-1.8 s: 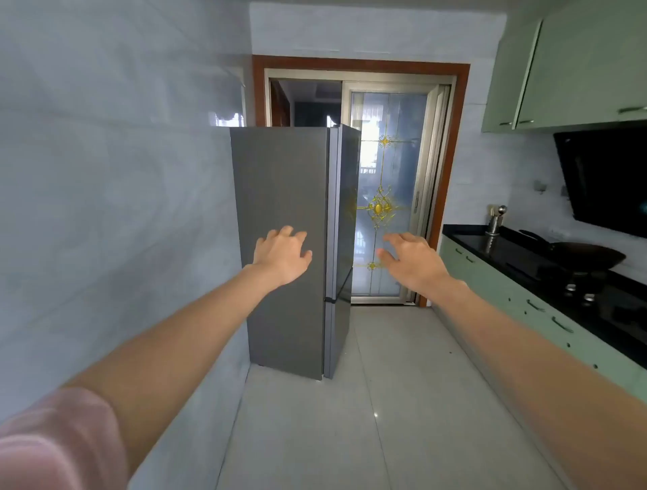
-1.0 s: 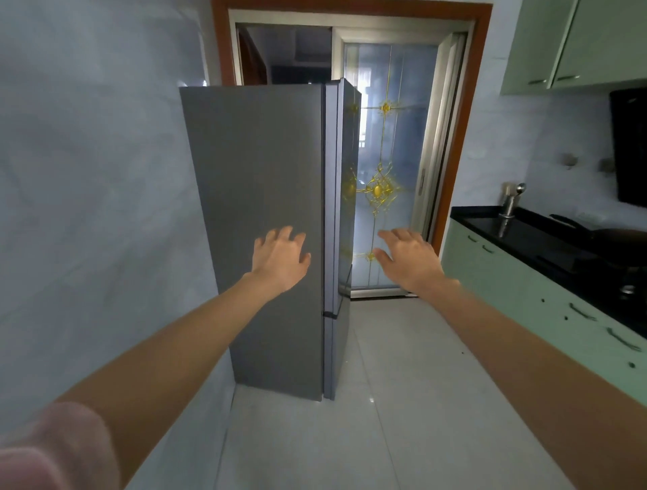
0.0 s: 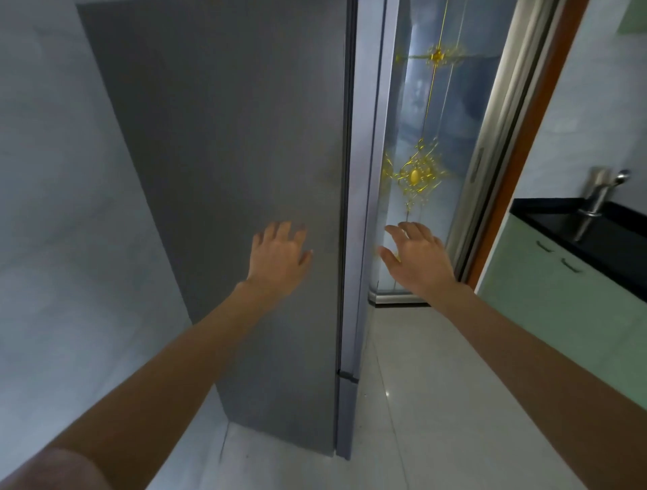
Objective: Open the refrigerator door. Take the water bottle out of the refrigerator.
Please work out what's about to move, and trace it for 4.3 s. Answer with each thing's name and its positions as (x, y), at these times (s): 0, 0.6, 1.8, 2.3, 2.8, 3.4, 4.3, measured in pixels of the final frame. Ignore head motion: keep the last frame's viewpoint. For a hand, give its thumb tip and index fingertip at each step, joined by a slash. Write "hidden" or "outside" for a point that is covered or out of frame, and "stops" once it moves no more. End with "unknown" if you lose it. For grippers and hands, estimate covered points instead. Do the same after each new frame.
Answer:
gray upper refrigerator door: (372, 187) (389, 176) (431, 172) (441, 190) (438, 184) (436, 181) (413, 173)
left hand: (309, 247)/(301, 222) (320, 234)/(321, 197) (331, 227)/(323, 199) (325, 233)/(321, 201) (446, 241)/(449, 212) (498, 221)/(497, 202) (528, 209)/(532, 185)
right hand: (384, 246)/(390, 224) (362, 213)/(362, 182) (397, 218)/(408, 183) (465, 220)/(488, 185) (498, 220)/(511, 184) (539, 204)/(558, 176) (556, 183)/(567, 157)

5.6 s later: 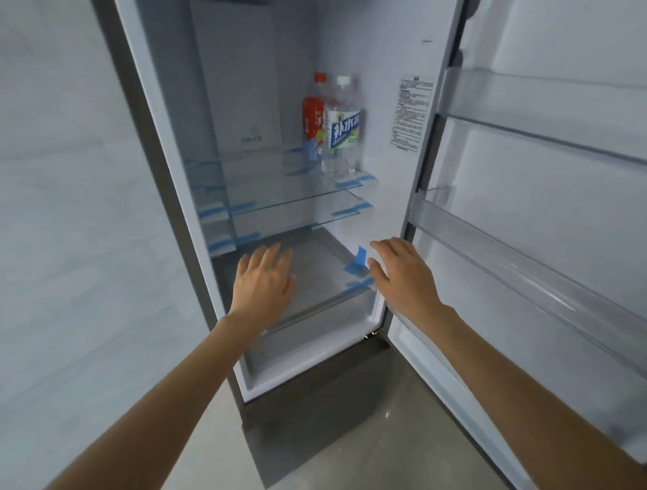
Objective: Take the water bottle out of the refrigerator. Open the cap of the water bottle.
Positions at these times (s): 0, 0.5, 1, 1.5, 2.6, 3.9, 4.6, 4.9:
clear water bottle with blue label: (343, 131) (343, 131) (343, 131) (337, 132) (399, 274) hidden hidden hidden
white bottle cap: (344, 80) (344, 80) (344, 80) (341, 80) (409, 194) hidden hidden hidden
left hand: (287, 281)/(282, 259) (297, 207)/(292, 184) (330, 149)/(321, 129) (331, 139)/(320, 115) (375, 288)/(376, 245) unknown
right hand: (373, 259)/(376, 247) (346, 180)/(352, 161) (346, 137)/(362, 116) (340, 134)/(354, 115) (397, 292)/(431, 262) unknown

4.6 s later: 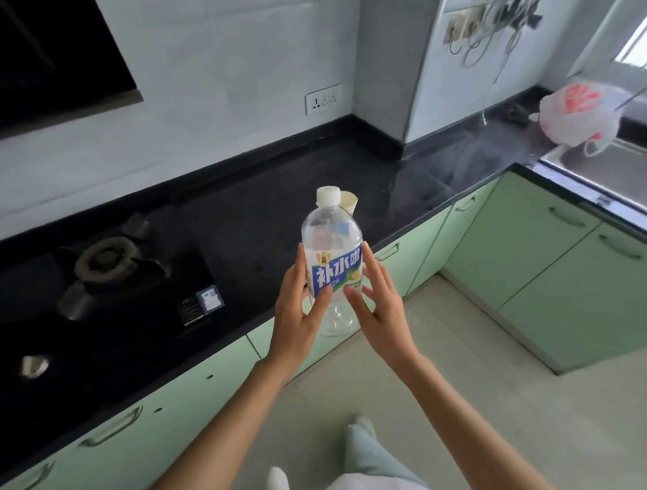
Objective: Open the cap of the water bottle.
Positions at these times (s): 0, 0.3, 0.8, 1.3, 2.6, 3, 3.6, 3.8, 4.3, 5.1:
clear water bottle with blue label: (334, 266) (347, 234) (322, 210) (315, 207) stops
white bottle cap: (328, 195) (341, 173) (317, 166) (313, 173) (312, 168) stops
left hand: (330, 283)/(301, 242) (347, 246)/(317, 217) (323, 220)/(297, 196) (316, 222)/(292, 194) (322, 211)/(303, 185) stops
right hand: (348, 284)/(363, 241) (358, 249)/(367, 210) (334, 227)/(336, 189) (331, 219)/(332, 191) (307, 186)/(309, 180) (307, 186)/(306, 181) (314, 191)/(305, 182) (309, 187)/(304, 174) stops

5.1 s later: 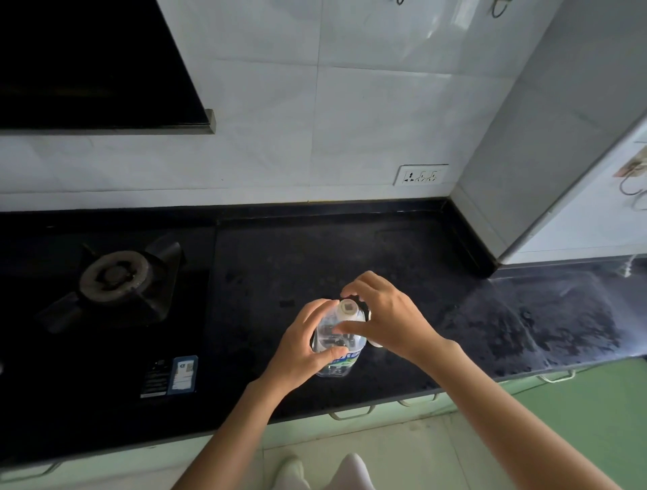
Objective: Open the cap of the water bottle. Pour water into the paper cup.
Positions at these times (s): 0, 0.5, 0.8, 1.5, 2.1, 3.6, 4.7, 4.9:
clear water bottle with blue label: (339, 343) (339, 341) (339, 340) (340, 341) (343, 341) (353, 343) (442, 405) (428, 401)
white bottle cap: (349, 308) (349, 308) (347, 308) (351, 308) (386, 299) (421, 356) hidden hidden
left hand: (346, 345)/(337, 301) (345, 345)/(338, 303) (345, 345)/(337, 304) (345, 347)/(337, 302) (350, 348)/(341, 302) (357, 356)/(337, 302) (437, 384)/(419, 341) (417, 381)/(400, 340)
right hand: (335, 322)/(341, 295) (342, 316)/(337, 301) (340, 317)/(338, 298) (349, 317)/(336, 300) (381, 310)/(376, 290) (368, 367)/(377, 327) (450, 425)/(468, 381) (435, 415)/(452, 372)

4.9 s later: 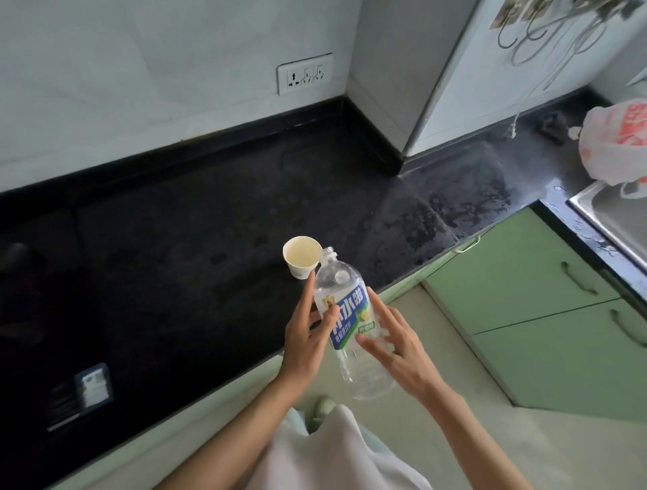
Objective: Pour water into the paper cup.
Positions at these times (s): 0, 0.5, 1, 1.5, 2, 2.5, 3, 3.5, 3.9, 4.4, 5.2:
clear water bottle with blue label: (350, 321) (336, 321) (337, 318) (339, 317) (342, 314) (344, 314) (345, 314) (343, 311) stops
left hand: (337, 306)/(314, 271) (321, 297)/(303, 272) (319, 293)/(304, 271) (320, 291)/(306, 270) (318, 288)/(305, 269) (318, 286)/(303, 269) (321, 288)/(304, 270) (318, 283)/(303, 266) stops
right hand: (357, 334)/(367, 287) (338, 320)/(346, 281) (338, 312)/(343, 278) (341, 309)/(346, 277) (338, 305)/(343, 273) (336, 304)/(341, 271) (339, 303)/(343, 269) (337, 299)/(338, 268) (337, 296)/(339, 265) (338, 293)/(337, 264) (335, 293)/(333, 264)

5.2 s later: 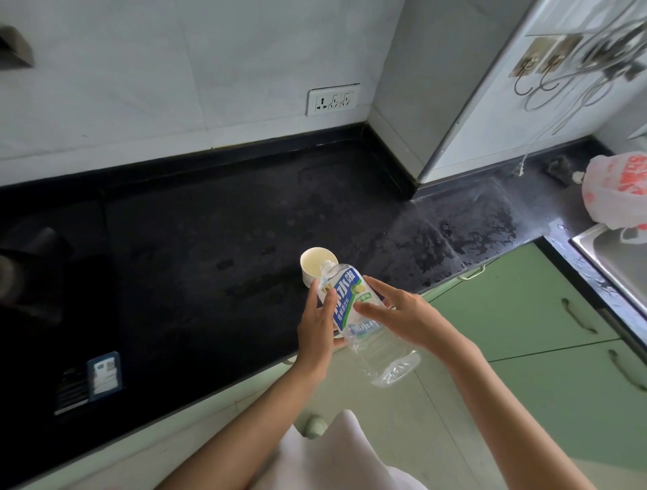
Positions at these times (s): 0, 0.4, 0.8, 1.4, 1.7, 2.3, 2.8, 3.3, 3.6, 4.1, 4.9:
clear water bottle with blue label: (359, 317) (361, 316) (364, 314) (365, 310) (365, 310) (367, 308) (369, 306) (372, 301) (372, 299) (371, 303) (359, 311)
right hand: (354, 302)/(353, 274) (355, 299)/(353, 272) (357, 297)/(356, 271) (357, 292)/(356, 267) (357, 293)/(353, 271) (357, 290)/(354, 267) (354, 287)/(352, 265) (353, 284)/(351, 263) (352, 282)/(350, 259) (351, 282)/(350, 260) (352, 298)/(354, 268)

